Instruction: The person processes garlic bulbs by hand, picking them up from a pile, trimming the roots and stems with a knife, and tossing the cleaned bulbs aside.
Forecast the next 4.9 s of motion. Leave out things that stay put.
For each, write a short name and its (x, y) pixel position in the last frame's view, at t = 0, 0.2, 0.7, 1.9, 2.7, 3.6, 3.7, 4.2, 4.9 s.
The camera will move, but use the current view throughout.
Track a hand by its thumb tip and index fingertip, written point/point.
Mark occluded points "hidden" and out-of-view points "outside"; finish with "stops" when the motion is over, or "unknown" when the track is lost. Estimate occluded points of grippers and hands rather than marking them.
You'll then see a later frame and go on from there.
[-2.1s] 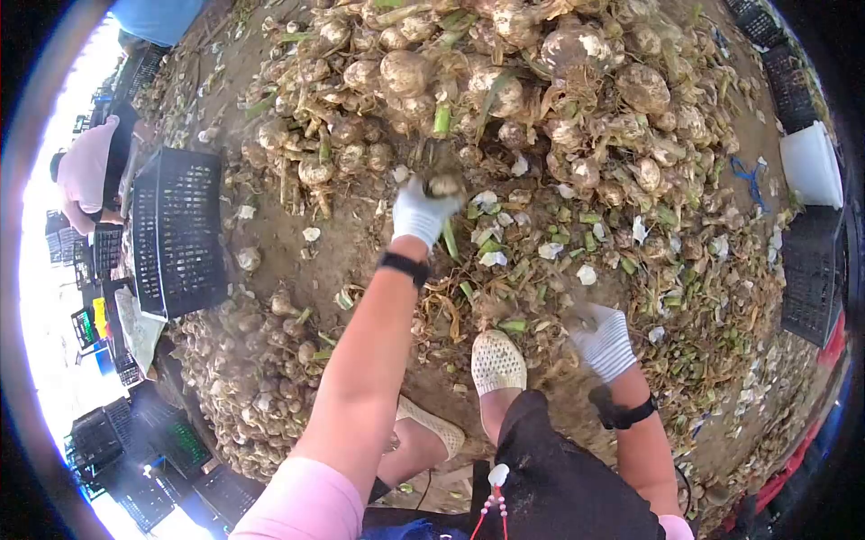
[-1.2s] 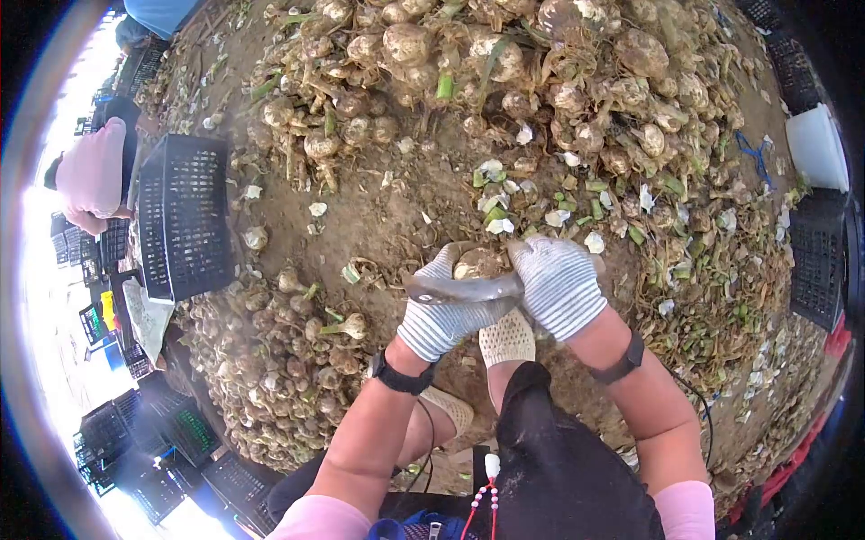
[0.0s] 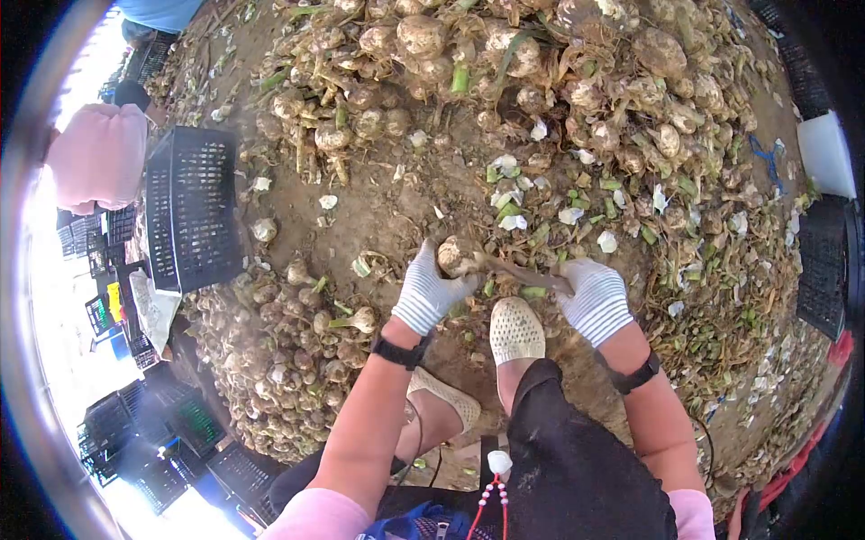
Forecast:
trimming knife: (524, 274) (479, 294) (479, 295) (538, 293) (667, 244) (566, 262) (568, 255) (463, 267) (464, 286)
garlic bulb with green stem: (454, 254) (470, 271) (479, 283) hidden hidden hidden hidden hidden hidden
garlic bulb with green stem: (331, 136) (331, 136) (331, 136) (331, 136) (331, 136) (337, 133) (339, 139) (451, 244) (472, 262)
left hand: (446, 239)/(459, 232) (454, 244)/(475, 255) (493, 286)/(506, 281) (294, 345)/(263, 315) (516, 160)/(489, 120) (346, 125)/(322, 136) (349, 135)/(335, 134) (441, 244)/(458, 224) (491, 295)/(491, 255)
right hand: (557, 290)/(564, 280) (525, 288)/(527, 274) (537, 273)/(537, 261) (554, 328)/(552, 319) (625, 276)/(622, 263) (546, 278)/(544, 270) (552, 278)/(552, 270) (512, 264)/(512, 242) (511, 251)/(512, 240)

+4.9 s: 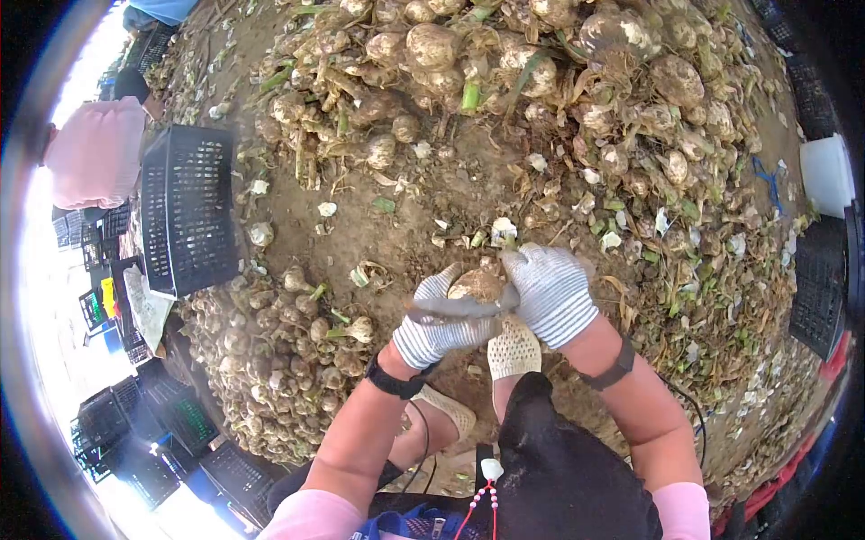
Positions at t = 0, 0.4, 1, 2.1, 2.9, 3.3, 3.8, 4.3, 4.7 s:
trimming knife: (466, 308) (570, 287) (599, 290) (492, 283) (518, 253) (545, 288) (574, 299) (537, 288) (521, 257)
garlic bulb with green stem: (477, 288) (486, 328) (439, 298) hidden hidden hidden hidden hidden hidden
large muddy garlic bulb: (380, 109) (380, 109) (380, 109) (415, 254) (485, 319) (468, 295) (411, 294) (325, 314) hidden
left hand: (495, 323)/(495, 280) (506, 365)/(508, 302) (437, 340)/(462, 319) (432, 274)/(410, 229) (505, 320)/(485, 281) (480, 329)/(496, 294) (420, 326)/(443, 307) (341, 332)/(343, 309) (362, 194)/(315, 172)
right hand: (514, 274)/(516, 263) (562, 297)/(561, 285) (579, 318)/(581, 310) (518, 296)/(523, 283) (534, 271)/(533, 262) (548, 296)/(554, 290) (563, 307)/(565, 301) (534, 297)/(537, 293) (527, 291)/(530, 280)

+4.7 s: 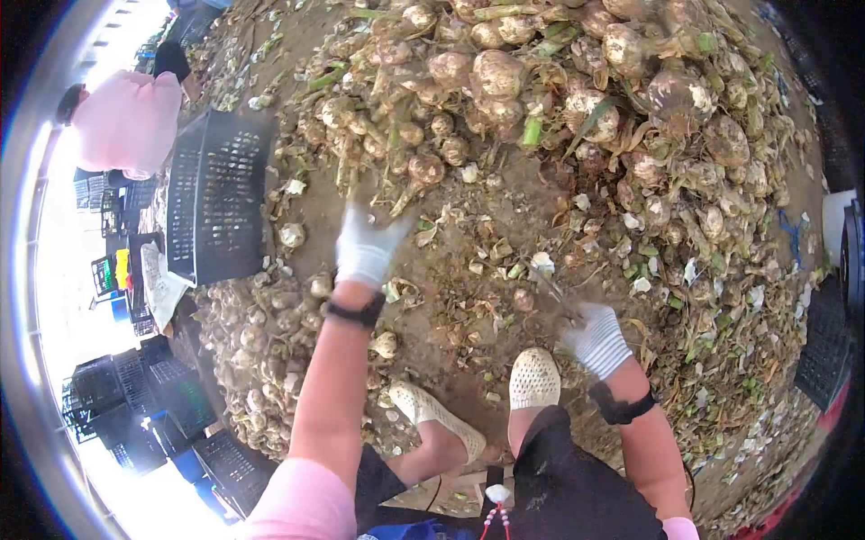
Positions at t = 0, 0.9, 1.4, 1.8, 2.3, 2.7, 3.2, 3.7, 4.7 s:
trimming knife: (557, 294) (482, 348) (602, 324) (534, 298) (600, 329) (602, 333) (531, 321) (507, 346) (617, 328)
garlic bulb with dry stem: (426, 167) (493, 319) (504, 333) (505, 329) hidden hidden hidden hidden hidden
muddy garlic bulb: (456, 150) (456, 150) (456, 150) (456, 150) (456, 150) (458, 149) (507, 295) (523, 329) hidden
left hand: (410, 214)/(363, 184) (460, 295)/(494, 298) (527, 370)/(510, 307) (502, 362)/(530, 353) (313, 335)/(293, 289) (466, 167)/(443, 138) (526, 321)/(508, 279) (532, 338)/(540, 316) (323, 351)/(323, 330)
right hand: (559, 328)/(562, 317) (533, 341)/(532, 306) (591, 326)/(595, 322) (555, 319)/(554, 309) (587, 344)/(589, 337) (593, 337)/(596, 329) (560, 331)/(563, 317) (556, 324)/(556, 306) (607, 348)/(612, 338)

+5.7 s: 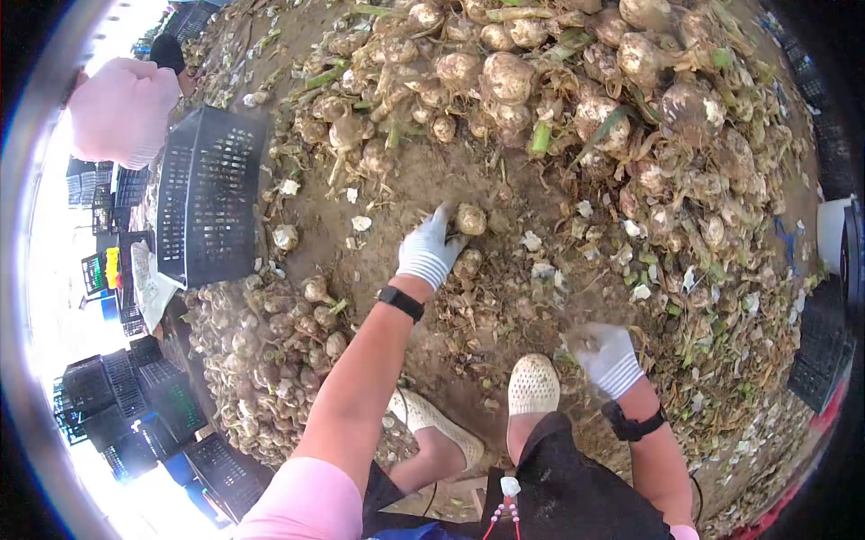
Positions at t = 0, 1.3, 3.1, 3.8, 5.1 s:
trimming knife: (578, 342) (510, 343) (526, 337) (625, 304) (578, 336)
muddy garlic bulb: (468, 219) (542, 337) hidden hidden hidden
muddy garlic bulb: (468, 265) (468, 265) (501, 312) (507, 349) hidden
muddy garlic bulb: (376, 157) (376, 157) (376, 157) (376, 157) (408, 242)
left hand: (464, 243)/(443, 203) (561, 374)/(546, 331) (506, 312)/(502, 290) (526, 376)/(522, 332) (426, 255)/(401, 232)
right hand: (572, 347)/(576, 335) (571, 327)/(573, 318) (555, 347)/(560, 338) (624, 322)/(627, 315) (567, 340)/(574, 330)

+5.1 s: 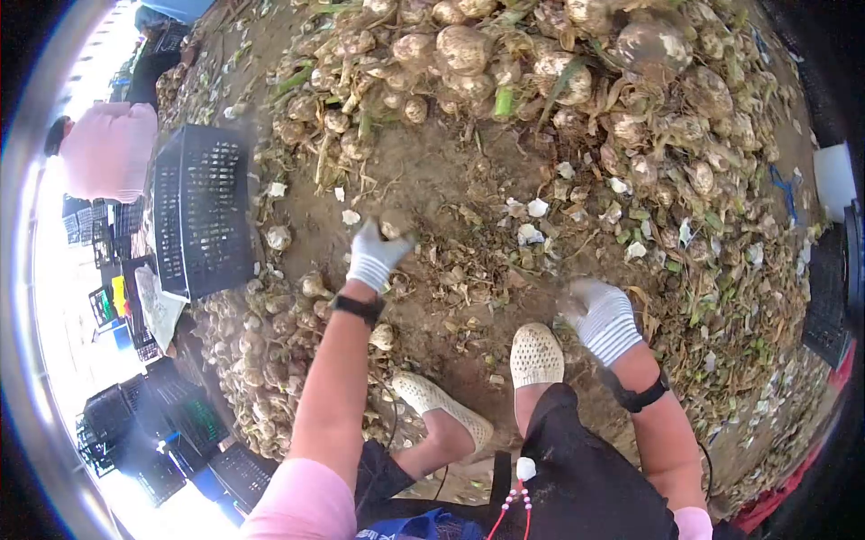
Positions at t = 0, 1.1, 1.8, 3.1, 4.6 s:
trimming knife: (572, 300) (573, 265) (601, 310) (491, 295) (602, 314)
muddy garlic bulb: (393, 225) (546, 361) (500, 338) hidden hidden
muddy garlic bulb: (355, 144) (355, 144) (355, 144) (472, 269) (511, 342)
left hand: (412, 236)/(386, 217) (535, 368)/(530, 333) (486, 356)/(513, 342) (452, 259)/(483, 243) (514, 370)/(519, 312)
right hand: (560, 306)/(567, 294) (592, 280)/(594, 273) (598, 313)/(598, 306) (537, 293)/(536, 277) (596, 321)/(597, 306)

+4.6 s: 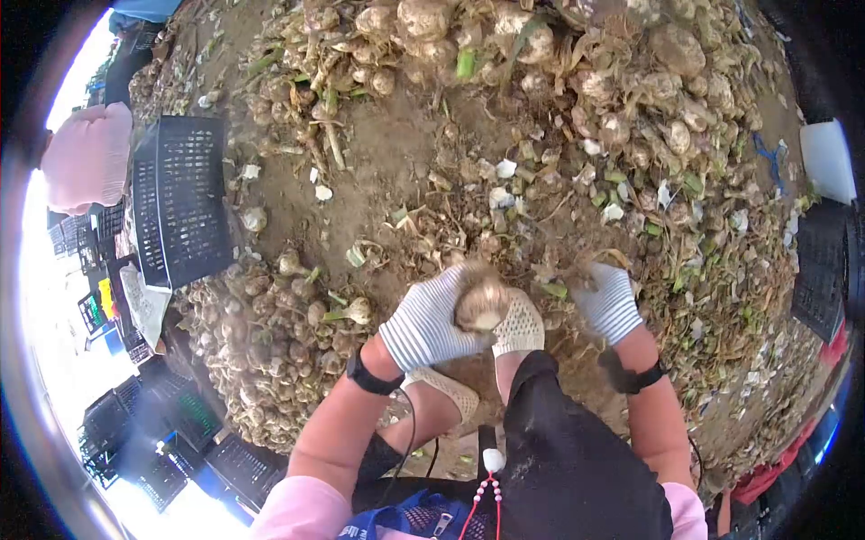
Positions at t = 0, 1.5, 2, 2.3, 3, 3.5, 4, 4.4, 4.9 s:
trimming knife: (580, 277) (539, 270) (425, 285) (459, 284) (512, 250) (557, 252) (571, 254) (452, 266) (464, 285)
garlic bulb with dry stem: (322, 112) (343, 173) (430, 261) (446, 284) (480, 275) hidden hidden hidden hidden
garlic bulb with long pale stem: hidden (330, 112) (330, 112) (330, 112) (330, 112) (330, 112) (373, 135) (445, 243) (479, 261)
left hand: (487, 333)/(489, 273) (367, 182)/(343, 163) (421, 240)/(454, 239) (466, 302)/(477, 271) (471, 318)/(492, 305) (280, 214)/(249, 200) (386, 148)/(367, 127) (445, 251)/(444, 221) (479, 278)/(471, 244)
right hand: (574, 285)/(574, 269) (536, 280)/(540, 270) (476, 267)/(480, 257) (514, 259)/(515, 246) (544, 266)/(540, 256) (552, 266)/(551, 252) (565, 258)/(566, 258) (501, 260)/(507, 248) (514, 260)/(516, 248)

